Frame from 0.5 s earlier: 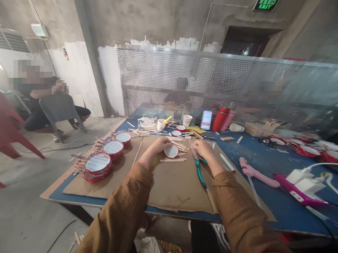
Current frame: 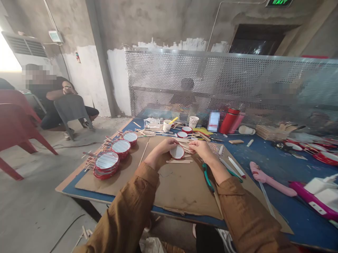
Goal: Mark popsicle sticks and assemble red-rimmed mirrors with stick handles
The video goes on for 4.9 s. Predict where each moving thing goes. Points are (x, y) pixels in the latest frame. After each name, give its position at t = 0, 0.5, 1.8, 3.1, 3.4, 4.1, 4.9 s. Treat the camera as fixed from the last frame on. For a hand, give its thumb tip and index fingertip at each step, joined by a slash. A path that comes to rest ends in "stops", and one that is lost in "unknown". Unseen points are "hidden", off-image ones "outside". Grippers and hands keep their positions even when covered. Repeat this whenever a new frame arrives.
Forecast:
small red-rimmed round mirror: (177, 151) (177, 154) (174, 152) (175, 154) (176, 152) (177, 148) (174, 145)
left hand: (178, 147)/(179, 145) (180, 149)/(181, 147) (180, 148)/(180, 147) (181, 151)/(180, 149) (179, 147)/(179, 147) (174, 142)/(175, 142) (169, 139)/(171, 139)
right hand: (189, 145)/(188, 147) (181, 146)/(183, 147) (178, 147)/(180, 151) (183, 141)/(185, 144) (184, 141)/(185, 144) (182, 143)/(182, 146) (176, 150)/(176, 151)

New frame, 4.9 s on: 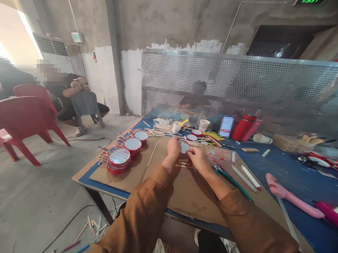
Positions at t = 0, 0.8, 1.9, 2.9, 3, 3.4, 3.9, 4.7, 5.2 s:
left hand: (179, 141)/(181, 141) (179, 139)/(180, 139) (185, 141)/(183, 144) (185, 144)/(182, 143) (185, 144)/(182, 143) (184, 144)/(182, 144) (188, 146)/(185, 147) (191, 148)/(186, 150) (190, 148)/(186, 150)
right hand: (186, 153)/(186, 153) (186, 151)/(189, 151) (188, 150)/(186, 148) (188, 151)/(187, 150) (188, 151)/(187, 150) (187, 151)/(187, 150) (187, 152)/(186, 150) (209, 155)/(209, 158) (206, 146)/(207, 149)

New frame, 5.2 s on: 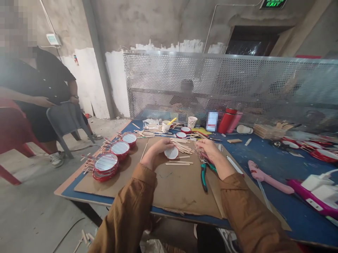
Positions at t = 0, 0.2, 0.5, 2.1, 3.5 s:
small red-rimmed round mirror: (171, 152) (171, 152) (172, 153) (173, 148) (165, 139)
left hand: (178, 146)/(175, 148) (177, 147)/(174, 148) (177, 149)/(179, 147) (173, 143)/(172, 143) (162, 134)/(162, 135)
right hand: (194, 142)/(195, 145) (187, 143)/(189, 145) (177, 149)/(179, 150) (177, 148)/(180, 150) (180, 147)/(185, 146)

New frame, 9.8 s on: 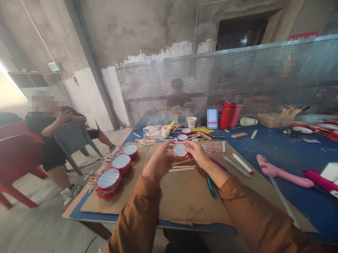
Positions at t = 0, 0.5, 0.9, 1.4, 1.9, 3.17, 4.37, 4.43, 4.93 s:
wooden popsicle stick: hidden hidden (179, 163) (179, 163) (179, 163) (178, 159) stops
right hand: (183, 148)/(183, 145) (184, 148)/(184, 144) (182, 150)/(182, 145) (182, 149)/(183, 147) (183, 149)/(183, 147) (190, 159)/(187, 159) (183, 158)/(183, 162) stops

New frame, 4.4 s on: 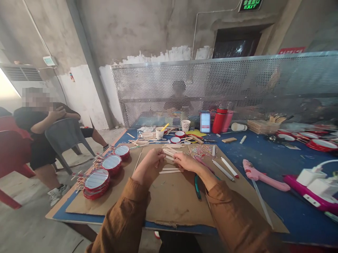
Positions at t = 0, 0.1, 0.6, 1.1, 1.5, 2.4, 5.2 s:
wooden popsicle stick: (170, 158) (170, 158) (171, 159) (173, 156) (173, 156) (176, 159) (174, 160)
left hand: (167, 155)/(164, 157) (167, 156)/(165, 158) (168, 158)/(164, 161) (171, 155)/(168, 161) (173, 157)/(167, 165) (174, 160)/(169, 162) (168, 161)/(168, 163)
right hand: (174, 160)/(174, 164) (174, 160)/(175, 164) (174, 160)/(174, 164) (181, 158)/(182, 161) (181, 156)/(180, 159) (183, 158)/(184, 162) (177, 161)/(177, 161)

